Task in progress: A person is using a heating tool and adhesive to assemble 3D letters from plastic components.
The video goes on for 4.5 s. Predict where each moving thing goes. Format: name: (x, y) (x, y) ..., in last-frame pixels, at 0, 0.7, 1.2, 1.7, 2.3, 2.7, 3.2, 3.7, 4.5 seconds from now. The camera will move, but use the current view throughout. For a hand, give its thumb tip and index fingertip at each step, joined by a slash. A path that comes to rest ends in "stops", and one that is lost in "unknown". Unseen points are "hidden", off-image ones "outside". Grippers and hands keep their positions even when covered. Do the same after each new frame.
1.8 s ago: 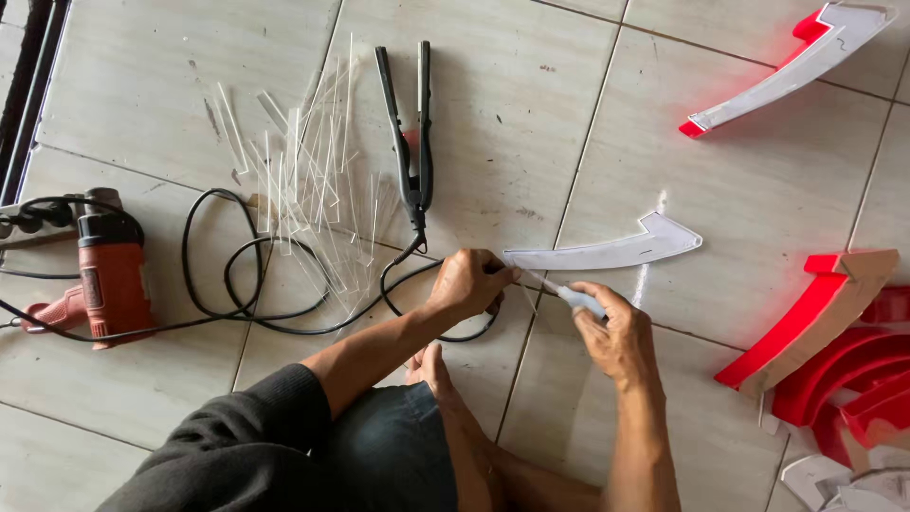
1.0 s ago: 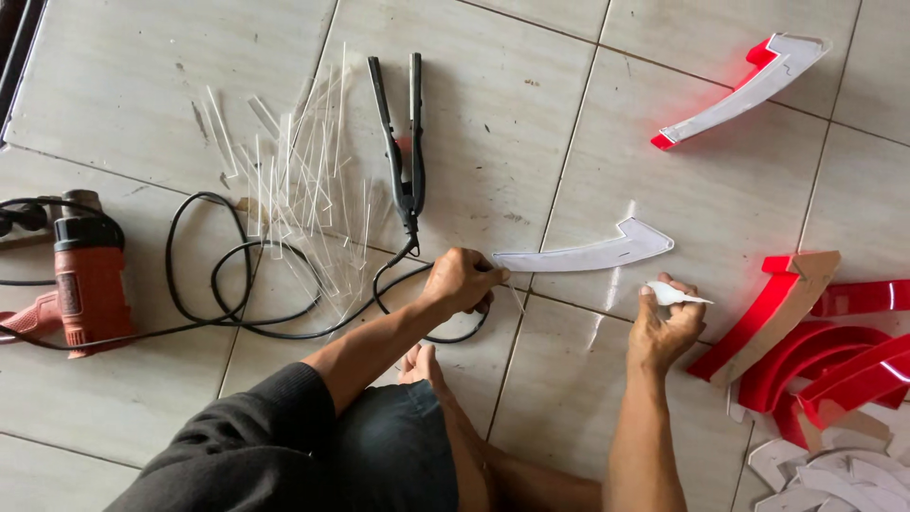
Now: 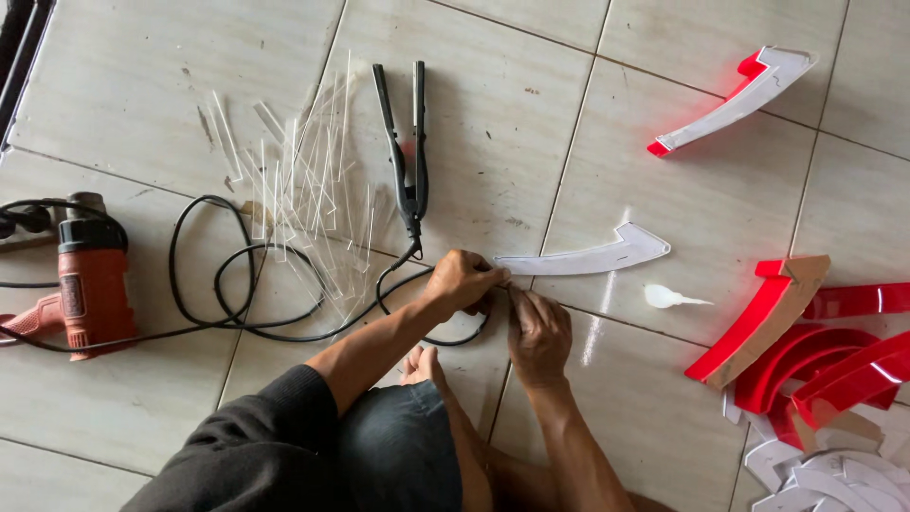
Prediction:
black hair straightener: (408, 166) (408, 166) (408, 166) (530, 247) (730, 490) (586, 391) (585, 386) (569, 377) (530, 260)
flat white curved letter piece: (589, 259) (584, 237) (594, 262) (594, 262) (594, 262) (594, 262) (594, 262) (593, 260) (603, 258)
left hand: (511, 271)/(496, 283) (491, 288)/(481, 292) (411, 173)/(435, 162) (511, 264)/(569, 231) (675, 474)/(714, 409) (587, 412)/(613, 372) (592, 399)/(606, 364) (572, 392)/(596, 340) (490, 266)/(532, 234)
right hand: (514, 306)/(508, 285) (558, 324)/(543, 310) (593, 373)/(583, 354) outside outside/(800, 508) (633, 385)/(635, 350) (598, 367)/(593, 340) (577, 349)/(571, 325) (563, 349)/(564, 324)

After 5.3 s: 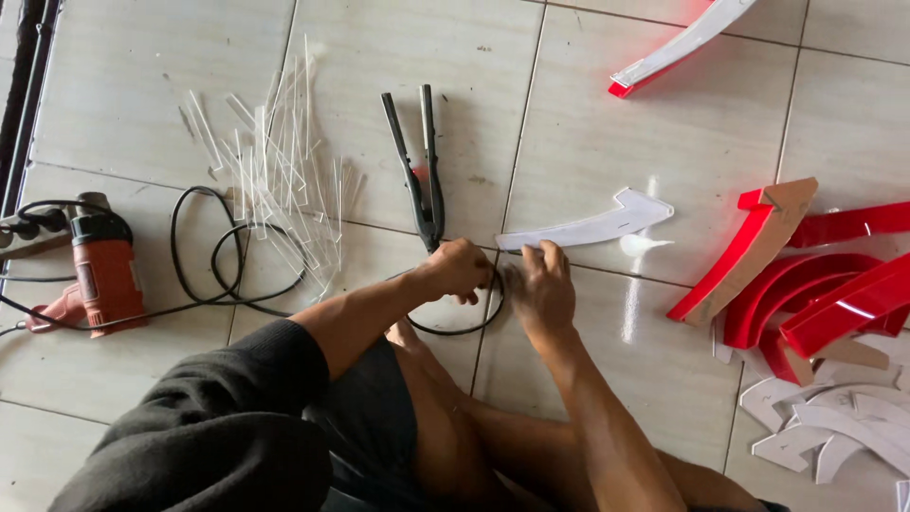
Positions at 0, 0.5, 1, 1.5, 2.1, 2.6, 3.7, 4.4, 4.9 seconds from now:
small white glue bottle: (638, 245) (638, 245) (638, 245) (570, 254) (542, 271) (544, 270) (651, 256) (646, 262) (646, 262)
left hand: (483, 280)/(489, 280) (503, 246)/(494, 250) (505, 248)/(493, 258) (504, 248)/(491, 257) (504, 249)/(495, 254) (504, 250)/(495, 252) (504, 248)/(496, 254) (501, 247)/(495, 254) (495, 248)/(494, 257)
right hand: (507, 270)/(524, 251) (493, 263)/(518, 244) (609, 285)/(639, 274) (561, 265)/(568, 247) (544, 285)/(540, 259) (547, 283)/(539, 259) (633, 261)/(654, 248) (531, 261)/(527, 242) (501, 238)/(499, 230)

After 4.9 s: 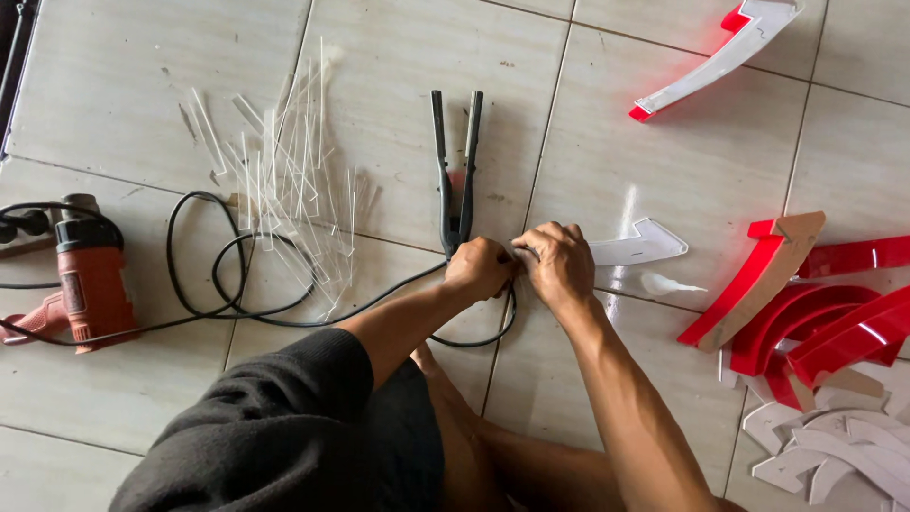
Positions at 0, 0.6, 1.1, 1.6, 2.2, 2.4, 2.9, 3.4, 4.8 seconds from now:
black hair straightener: (455, 185) (455, 185) (456, 192) (510, 306) (683, 380) (662, 380) (639, 379) (653, 371) (661, 367)
left hand: (513, 266)/(511, 274) (513, 273)/(509, 276) (445, 209)/(479, 199) (484, 296)/(526, 243) (616, 386)/(623, 304) (630, 396)/(629, 337) (592, 384)/(608, 340) (595, 366)/(610, 342) (601, 366)/(615, 340)
right hand: (518, 254)/(516, 246) (520, 253)/(516, 242) (552, 316)/(551, 302) (585, 352)/(610, 302) (653, 378)/(664, 327) (582, 364)/(585, 331) (591, 355)/(583, 336) (588, 351)/(584, 338) (600, 353)/(596, 342)

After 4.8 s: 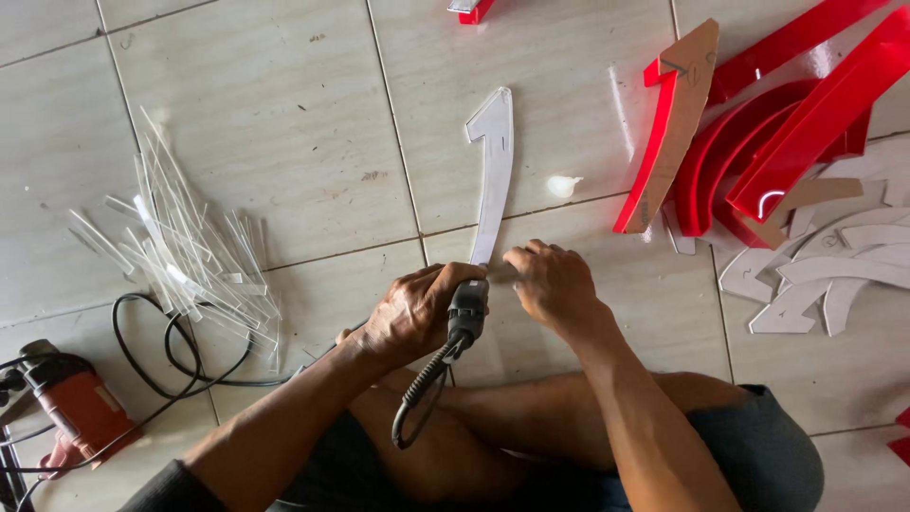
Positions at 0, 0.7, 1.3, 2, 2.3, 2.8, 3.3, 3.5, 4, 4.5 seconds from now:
black hair straightener: (468, 304) (477, 296) (474, 287) (484, 285) (485, 284) (497, 276) (481, 274) (474, 275) stops
right hand: (524, 282)/(518, 273) (457, 326)/(438, 286) (539, 311)/(534, 266) (528, 302)/(530, 266) (518, 304)/(526, 271) (518, 308)/(519, 265) (525, 300)/(527, 267) stops

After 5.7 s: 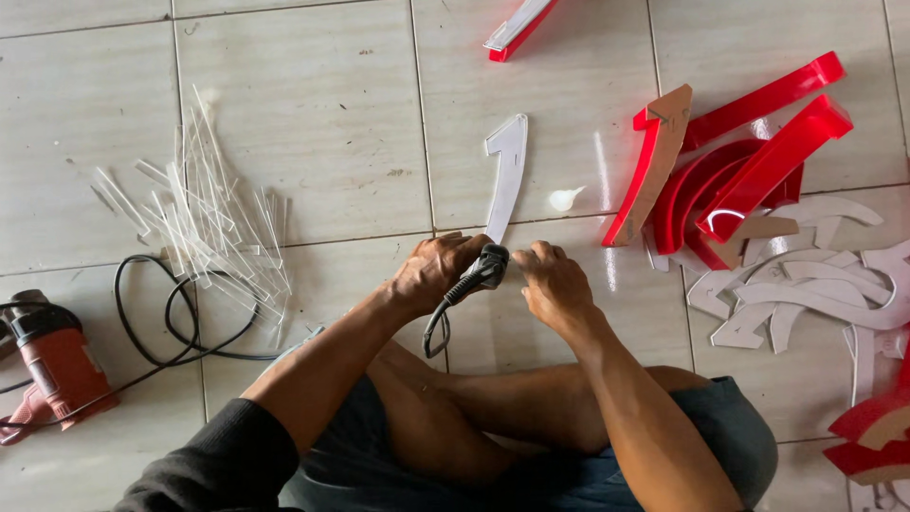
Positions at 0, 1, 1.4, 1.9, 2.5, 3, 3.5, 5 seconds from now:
right hand: (530, 293)/(518, 262) (543, 272)/(501, 230) (546, 266)/(502, 234) (544, 261)/(500, 235) (545, 265)/(500, 234) (539, 261)/(500, 232) (528, 269)/(501, 235) (526, 266)/(502, 234)

